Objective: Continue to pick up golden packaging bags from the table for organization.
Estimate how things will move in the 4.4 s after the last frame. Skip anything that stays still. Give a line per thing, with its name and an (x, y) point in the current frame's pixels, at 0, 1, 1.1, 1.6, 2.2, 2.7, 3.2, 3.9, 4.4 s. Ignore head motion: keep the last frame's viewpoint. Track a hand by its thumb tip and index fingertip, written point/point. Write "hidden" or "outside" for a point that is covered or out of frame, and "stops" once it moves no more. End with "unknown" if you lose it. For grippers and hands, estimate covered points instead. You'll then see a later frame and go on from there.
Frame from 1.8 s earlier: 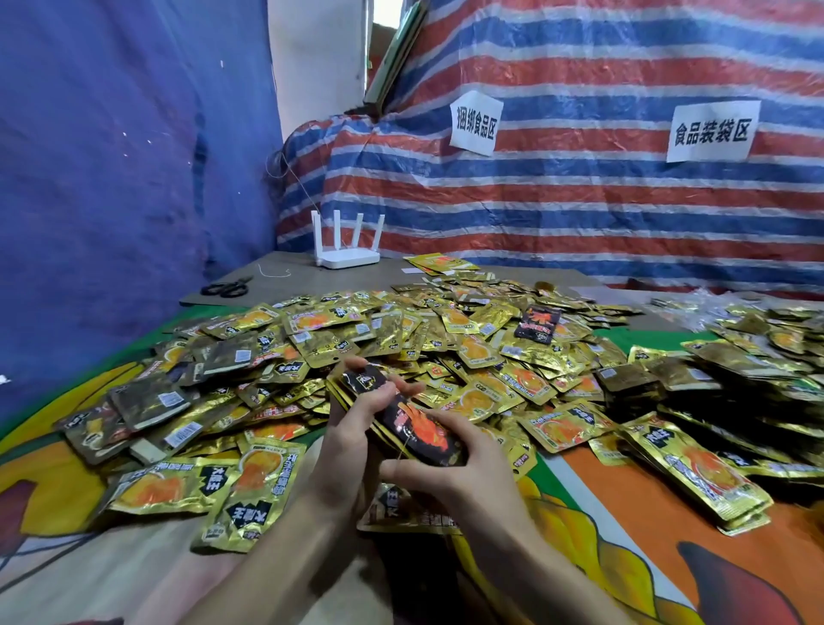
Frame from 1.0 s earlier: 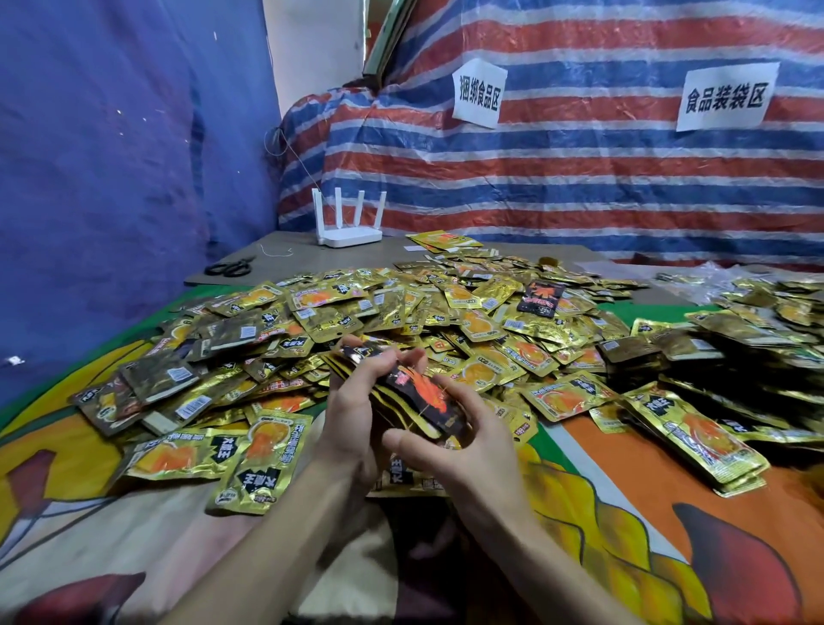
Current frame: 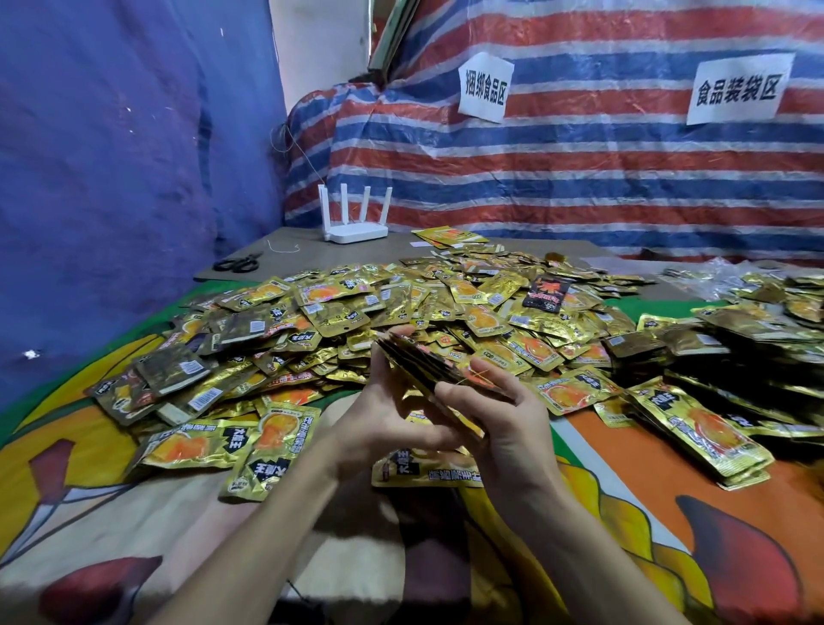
bundle of snack packets with black and red top: (440, 378) (452, 405) (463, 410) (526, 389) (713, 358) (667, 320) (640, 328) (675, 334) (675, 334)
left hand: (450, 440)/(420, 334) (487, 392)/(473, 370) (502, 408)/(488, 387) (511, 367)/(484, 308) (531, 417)/(531, 410) (634, 367)/(639, 356) (592, 356)/(596, 352) (469, 466)/(495, 373) (442, 451)/(473, 360)
right hand: (438, 399)/(461, 362) (425, 468)/(425, 402) (429, 467)/(431, 404) (475, 435)/(493, 390) (691, 398)/(733, 376) (648, 331)/(699, 292) (634, 337)/(681, 312) (491, 413)/(487, 362) (512, 422)/(500, 365)

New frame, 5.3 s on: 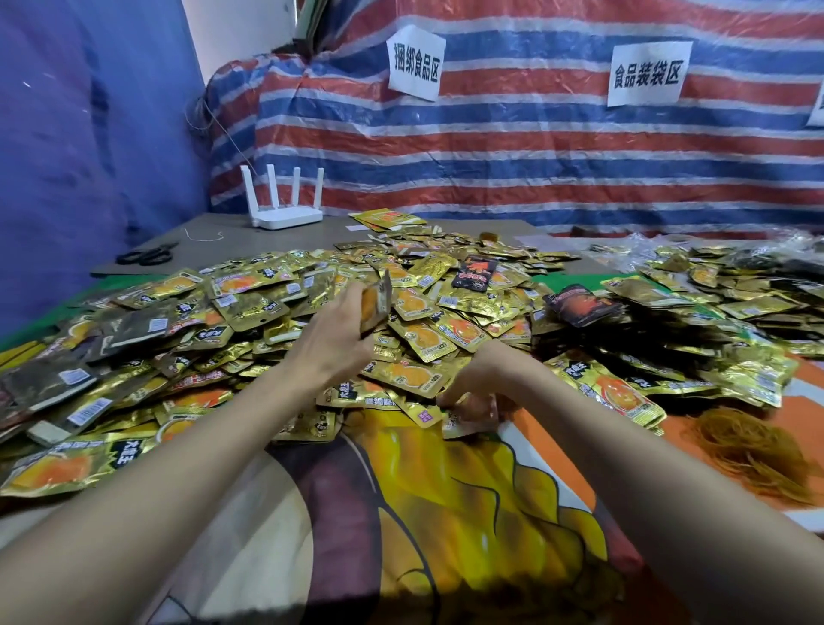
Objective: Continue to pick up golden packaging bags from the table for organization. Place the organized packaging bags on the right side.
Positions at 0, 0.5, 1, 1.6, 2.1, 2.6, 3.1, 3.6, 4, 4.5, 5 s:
bundle of golden snack packets: (373, 304) (367, 382) (354, 381) (353, 375) (367, 336) (382, 327) (402, 341) (415, 351) (406, 336) (404, 334) (441, 354)
left hand: (370, 330)/(371, 304) (361, 408)/(297, 356) (347, 380)/(305, 367) (342, 371)/(336, 376) (351, 301)/(375, 319) (420, 324)/(390, 307) (425, 378)/(410, 332) (440, 391)/(416, 322) (425, 365)/(417, 322) (433, 343)/(419, 339) (482, 347)/(474, 324)
right hand: (436, 398)/(474, 395) (382, 394)/(419, 381) (399, 374)/(400, 364) (384, 371)/(390, 370) (353, 340)/(358, 345) (383, 314)/(358, 334) (413, 312)/(391, 299) (418, 292)/(407, 276) (412, 295)/(387, 290) (450, 331)/(440, 326) (713, 407)/(715, 405)

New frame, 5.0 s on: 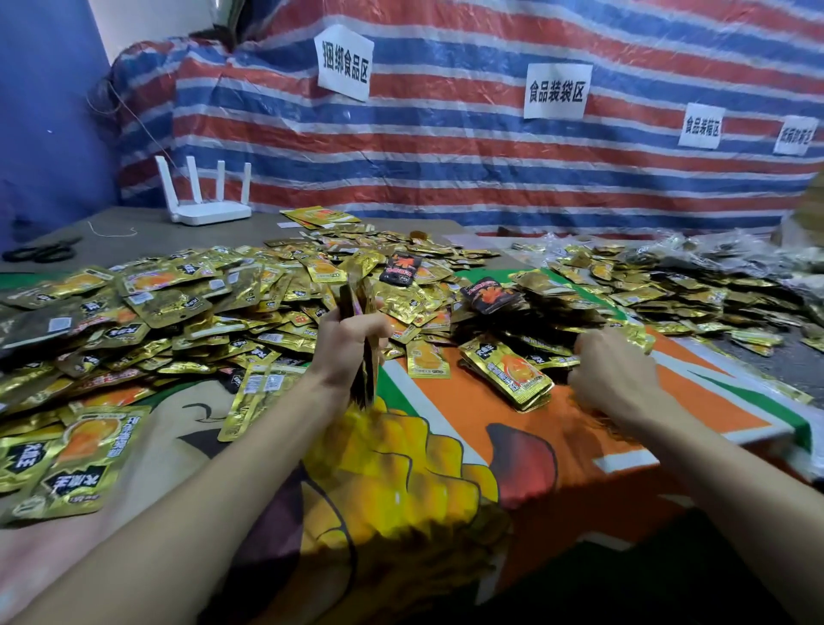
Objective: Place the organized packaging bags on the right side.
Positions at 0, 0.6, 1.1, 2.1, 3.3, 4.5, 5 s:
bundle of golden snack packets: (359, 338) (365, 340) (352, 350) (255, 370) (245, 315) (282, 329) (330, 320)
left hand: (395, 329)/(389, 310) (400, 346)/(402, 324) (377, 345)/(383, 317) (274, 359)/(297, 336) (268, 302)/(273, 292) (288, 297)/(322, 299) (320, 315)/(326, 312)
right hand: (587, 373)/(587, 371) (601, 367)/(602, 371) (424, 340)/(421, 348) (320, 338)/(314, 341) (254, 353)/(261, 306) (258, 362)/(284, 315) (311, 317)/(312, 332)

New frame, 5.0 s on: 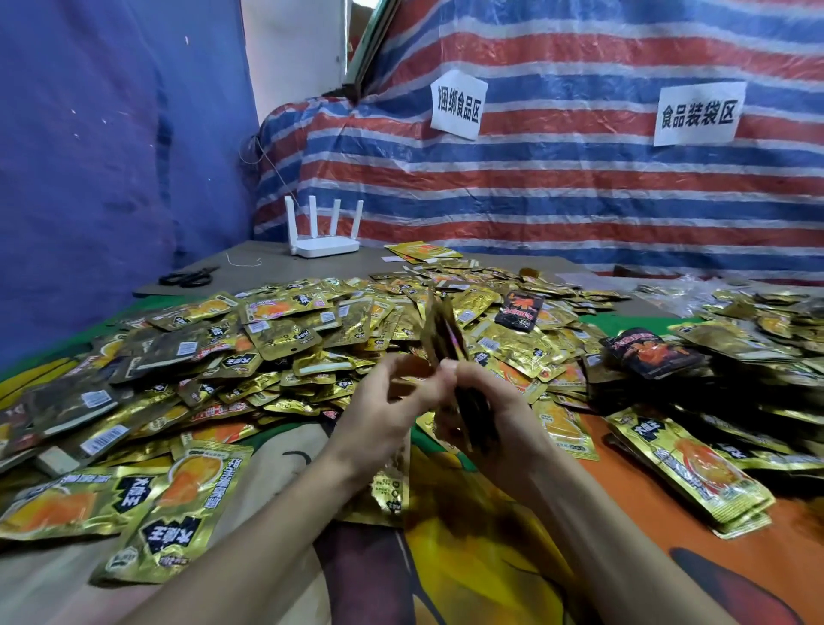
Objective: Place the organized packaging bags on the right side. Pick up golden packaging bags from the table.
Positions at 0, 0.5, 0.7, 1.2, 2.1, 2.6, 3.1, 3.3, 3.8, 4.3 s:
bundle of golden snack packets: (457, 374) (452, 379) (456, 387) (406, 375) (519, 395) (757, 451) (706, 497) (670, 494) (656, 488) (656, 488)
left hand: (451, 369)/(448, 362) (436, 409)/(444, 395) (404, 378)/(406, 376) (445, 375)/(441, 383) (481, 386)/(473, 373) (659, 398)/(633, 383) (593, 434)/(585, 437) (602, 430)/(596, 431) (516, 406)/(510, 401) (389, 396)/(362, 342)
right hand: (436, 369)/(434, 388) (428, 380)/(412, 389) (427, 396)/(426, 407) (387, 432)/(408, 377) (529, 392)/(524, 406) (765, 444)/(783, 474) (713, 482)/(719, 490) (692, 495)/(688, 465) (647, 452)/(676, 410) (442, 374)/(482, 326)

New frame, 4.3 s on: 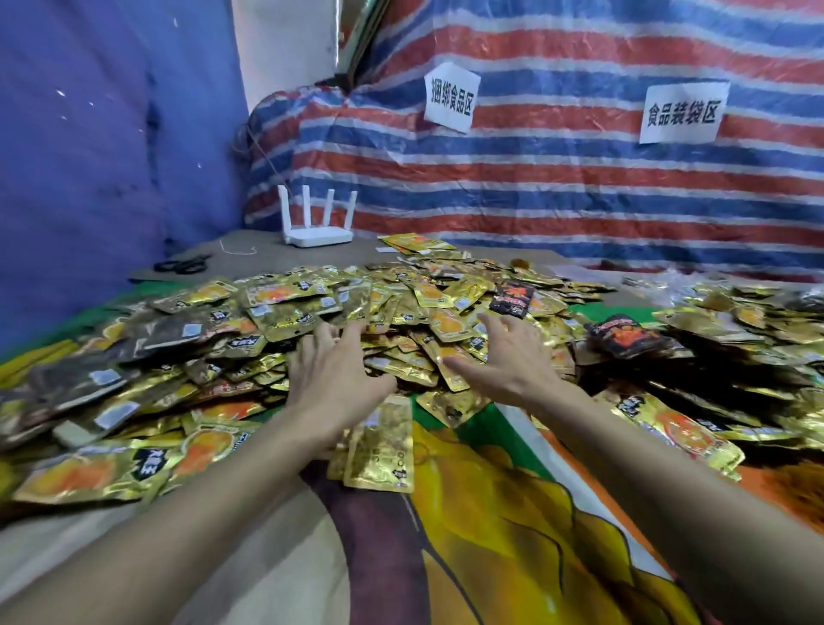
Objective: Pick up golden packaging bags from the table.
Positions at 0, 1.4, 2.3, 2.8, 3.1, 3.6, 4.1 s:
bundle of golden snack packets: hidden (364, 286) (410, 345) (393, 332) (358, 337) (382, 325) (407, 333)
left hand: (390, 374)/(364, 324) (330, 283)/(323, 280) (412, 359)/(398, 337) (399, 334)/(394, 334) (381, 337)/(384, 326) (422, 313)/(387, 297) (437, 366)/(426, 318)
right hand: (441, 355)/(478, 311) (458, 333)/(446, 311) (436, 304)/(435, 315) (453, 293)/(450, 295) (467, 297)/(457, 305) (399, 314)/(367, 312) (386, 327)/(402, 256)

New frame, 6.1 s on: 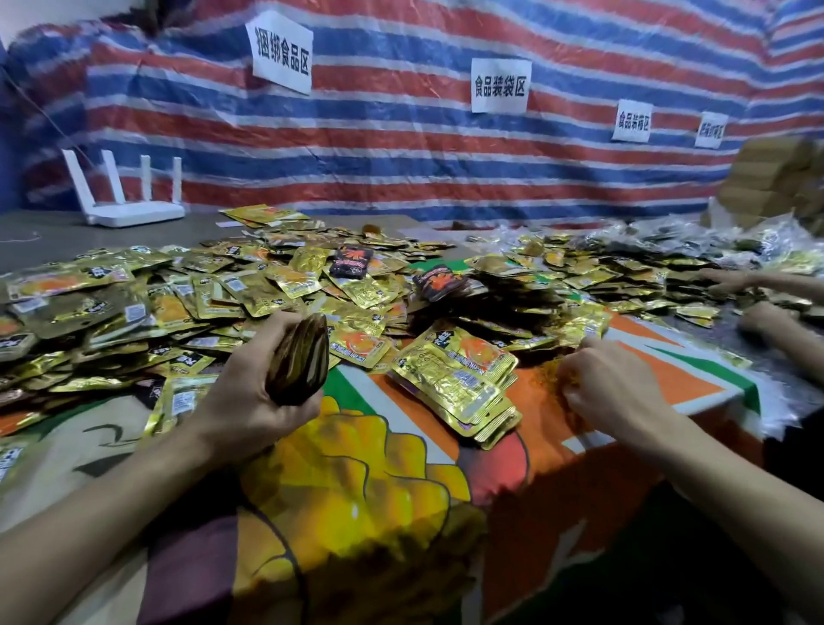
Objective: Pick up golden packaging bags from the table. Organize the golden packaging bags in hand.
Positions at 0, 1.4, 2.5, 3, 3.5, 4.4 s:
bundle of golden snack packets: (299, 358) (218, 357) (193, 354) (157, 320) (162, 309) (212, 321)
left hand: (329, 393)/(329, 332) (236, 335)/(246, 339) (221, 331)/(233, 330) (205, 292)/(194, 287) (167, 271)/(183, 288) (237, 316)/(255, 320)
right hand: (568, 380)/(558, 377) (239, 292)/(235, 302) (230, 304)/(222, 275) (173, 341)/(187, 299) (146, 361)/(179, 311) (200, 353)/(223, 279)

